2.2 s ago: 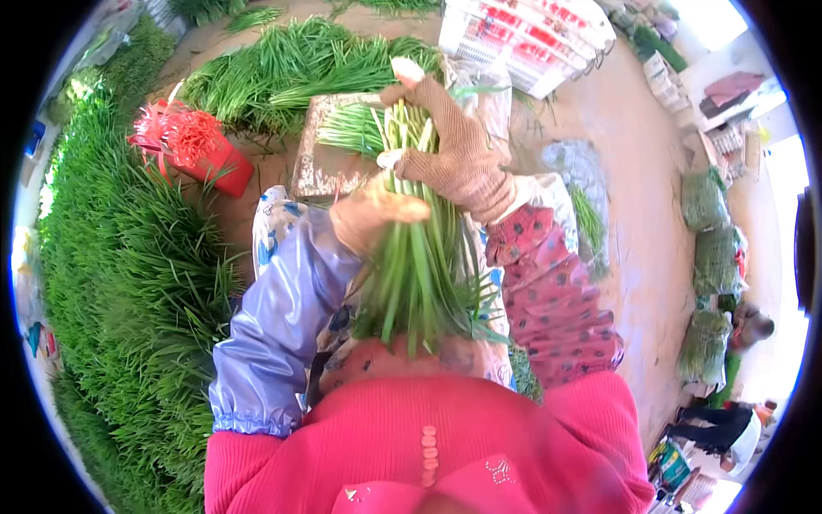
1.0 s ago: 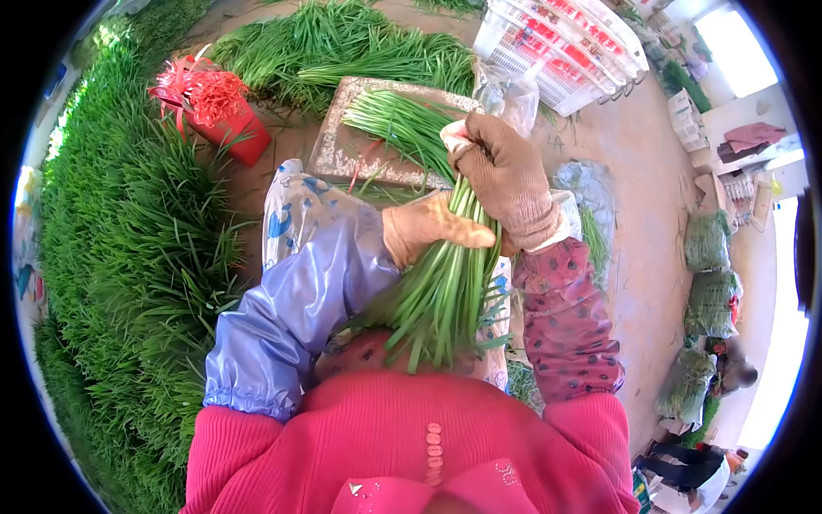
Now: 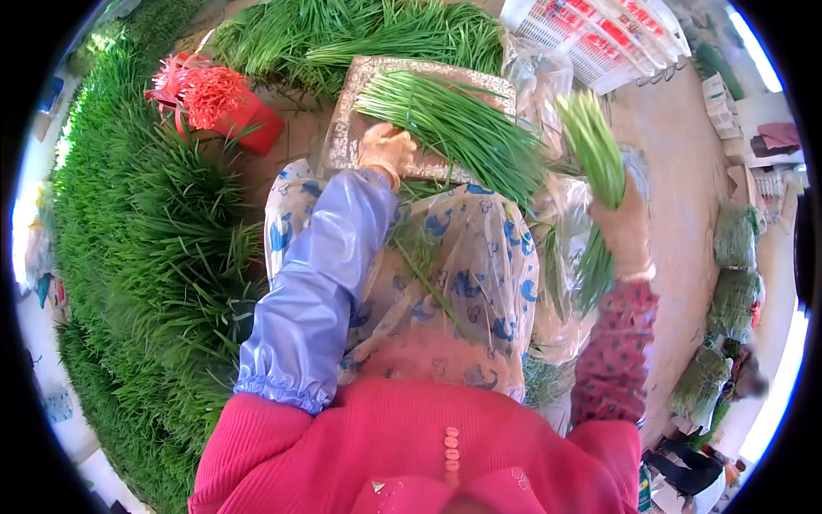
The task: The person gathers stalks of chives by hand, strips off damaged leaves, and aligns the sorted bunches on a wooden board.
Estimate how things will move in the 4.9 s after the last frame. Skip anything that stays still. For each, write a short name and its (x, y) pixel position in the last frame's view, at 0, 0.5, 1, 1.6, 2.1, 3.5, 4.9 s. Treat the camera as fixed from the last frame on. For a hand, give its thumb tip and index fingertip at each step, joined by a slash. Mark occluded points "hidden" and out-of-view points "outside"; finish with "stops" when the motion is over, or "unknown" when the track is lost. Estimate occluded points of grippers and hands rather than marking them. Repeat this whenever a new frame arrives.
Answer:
bunch of green chives: (604, 193) (574, 248) (590, 185) (462, 93) (492, 143) hidden hidden
large translucent plastic bag: (560, 257) (560, 257) (560, 257) (560, 257) (560, 257) (604, 249) (612, 241)
left hand: (415, 130)/(398, 119) (413, 148)/(410, 149) (233, 202)/(233, 198) (412, 193)/(422, 190) (405, 132)/(440, 84) (501, 143)/(531, 124) (602, 178)/(610, 171)
right hand: (597, 198)/(612, 162) (572, 247)/(589, 223) (583, 186)/(597, 159) (464, 106)/(470, 76) (422, 124)/(431, 96) (645, 270)/(651, 274) (606, 228)/(609, 228)

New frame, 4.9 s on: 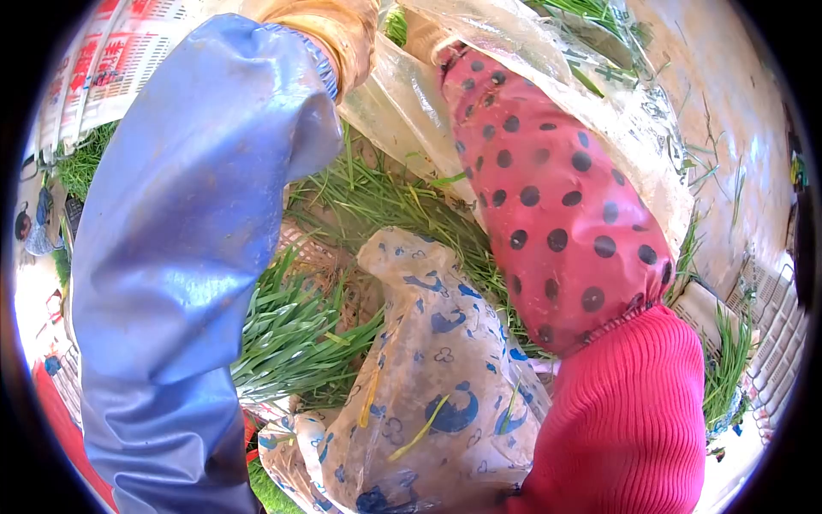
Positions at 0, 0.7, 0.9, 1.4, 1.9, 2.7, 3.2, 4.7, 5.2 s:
bunch of green chives: hidden (555, 114) (558, 122) (550, 105) (565, 130) (511, 197) (558, 284) outside outside
large translucent plastic bag: (539, 90) (489, 81) (478, 60) (484, 95) (463, 79) (495, 101) (279, 475) stops
left hand: (348, 53)/(341, 15) (497, 97)/(491, 44) (511, 115)/(524, 61) (493, 57)/(524, 42) (523, 71)/(539, 44) (492, 87)/(500, 58) (431, 260)/(445, 202) outside outside
right hand: (501, 63)/(506, 47) (554, 81)/(554, 58) (544, 87)/(546, 61) (553, 58)/(550, 47) (536, 91)/(539, 65) (512, 234)/(500, 210) (557, 322)/(567, 301) outside outside

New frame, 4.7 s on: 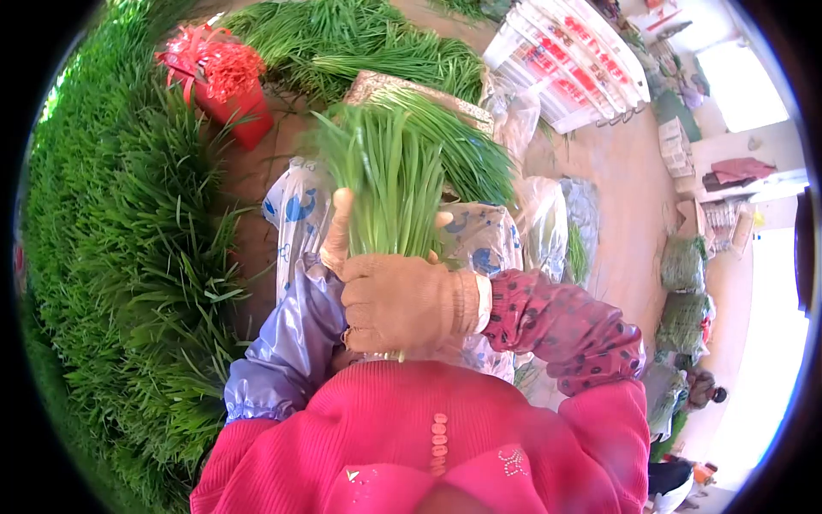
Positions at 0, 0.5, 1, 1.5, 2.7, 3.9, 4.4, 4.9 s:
bunch of green chives: (389, 212) (384, 157) (417, 72) (401, 90) (464, 222) (457, 284) (466, 282) (478, 298)
left hand: (334, 190)/(419, 171) (392, 167)/(416, 148) (387, 86)/(405, 94) (399, 116)/(408, 104) (465, 191)/(485, 200) (402, 315)/(421, 287) (426, 323)/(440, 303) (432, 314)/(465, 286)
right hand: (376, 329)/(375, 323) (472, 210)/(468, 147) (403, 120)/(409, 93) (389, 108)/(395, 77) (457, 290)/(453, 267) (576, 299)/(574, 297) (522, 279)/(539, 266) (540, 349)/(548, 343)

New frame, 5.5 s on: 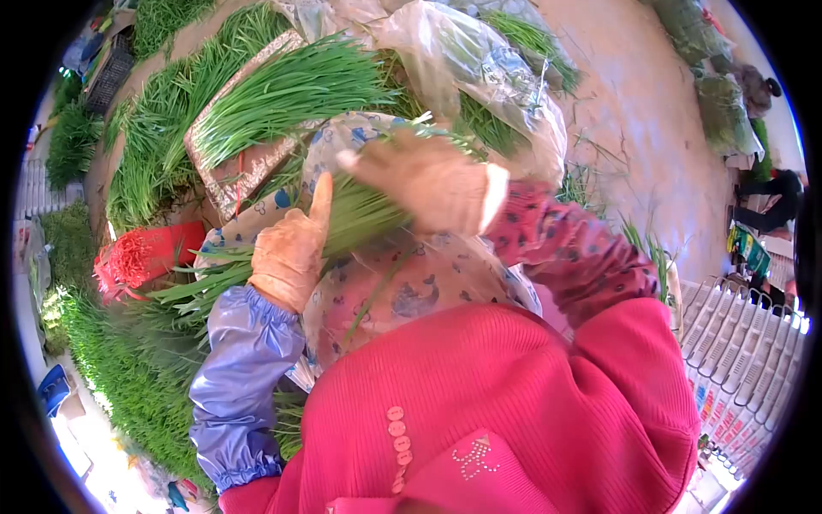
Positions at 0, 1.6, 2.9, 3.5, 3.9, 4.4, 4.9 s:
bunch of green chives: (347, 218) (342, 234) (348, 216) (344, 208) (339, 213) (330, 214) (324, 221)
left hand: (300, 236)/(323, 180) (305, 245)/(322, 190) (308, 259)/(312, 195) (315, 307)/(317, 254) (320, 321)/(322, 261) (316, 317)/(320, 267) (304, 333)/(312, 277)
right hand: (421, 203)/(364, 153) (553, 186)/(556, 183) (511, 113)/(512, 121) (407, 149)/(393, 100) (390, 170)/(355, 120) (354, 129)/(351, 112) (448, 43)/(442, 52)

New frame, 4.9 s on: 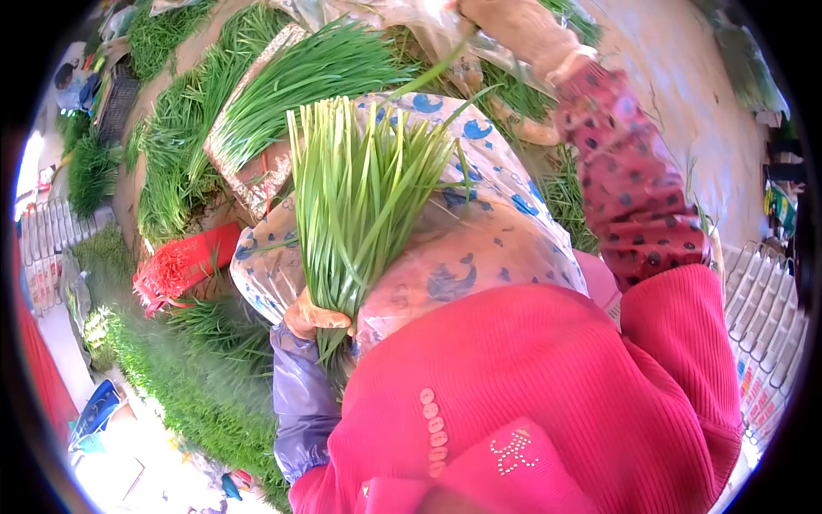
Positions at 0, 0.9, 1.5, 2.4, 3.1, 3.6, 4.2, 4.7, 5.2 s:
left hand: (343, 327)/(347, 269) (350, 328)/(350, 269) (349, 327)/(354, 270) (351, 329)/(352, 274) (352, 331)/(353, 280) (351, 335)/(347, 275) (363, 325)/(357, 264) (354, 329)/(349, 272) (344, 331)/(338, 275)
right hand: (451, 12)/(447, 22) (444, 133)/(447, 124) (497, 154)/(456, 96) (509, 102)/(496, 94) (460, 131)/(459, 115) (445, 152)/(438, 118) (453, 160)/(449, 142) (524, 80)/(512, 97) (565, 141)/(555, 99)

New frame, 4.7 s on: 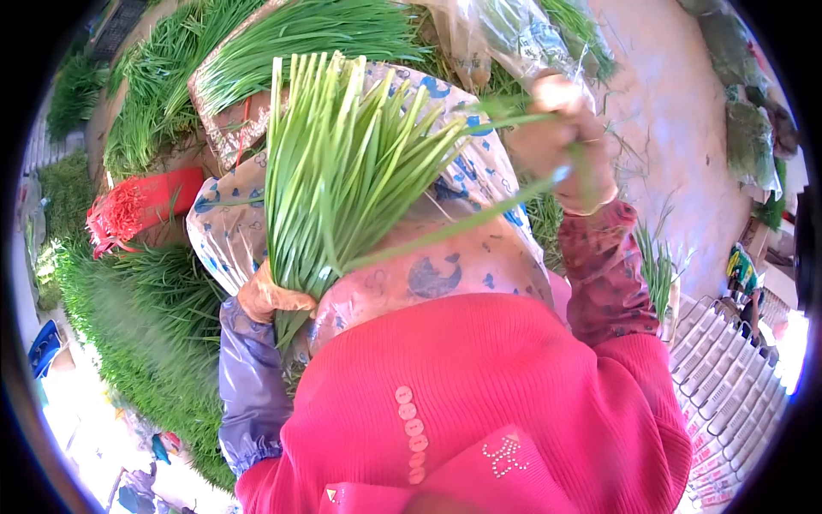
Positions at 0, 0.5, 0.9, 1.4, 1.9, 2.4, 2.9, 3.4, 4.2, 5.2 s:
bunch of green chives: (331, 186) (320, 186) (310, 184) (314, 183) (332, 197) (315, 187) (303, 192) (259, 173) (346, 202) (319, 192)
left hand: (313, 309)/(315, 246) (302, 310)/(303, 247) (316, 274)/(316, 218) (311, 252)/(301, 195) (305, 315)/(312, 250) (295, 313)/(306, 260) (293, 316)/(295, 261) (271, 296)/(266, 229) (224, 364)/(192, 259) (307, 244)/(325, 198)
right hand: (564, 97)/(545, 110) (570, 164)/(571, 122) (423, 159)/(410, 66) (434, 173)/(404, 107) (470, 141)/(439, 122) (591, 133)/(582, 117) (445, 115)/(440, 94) (412, 94)/(381, 119) (350, 61)/(311, 89) (424, 171)/(424, 137)

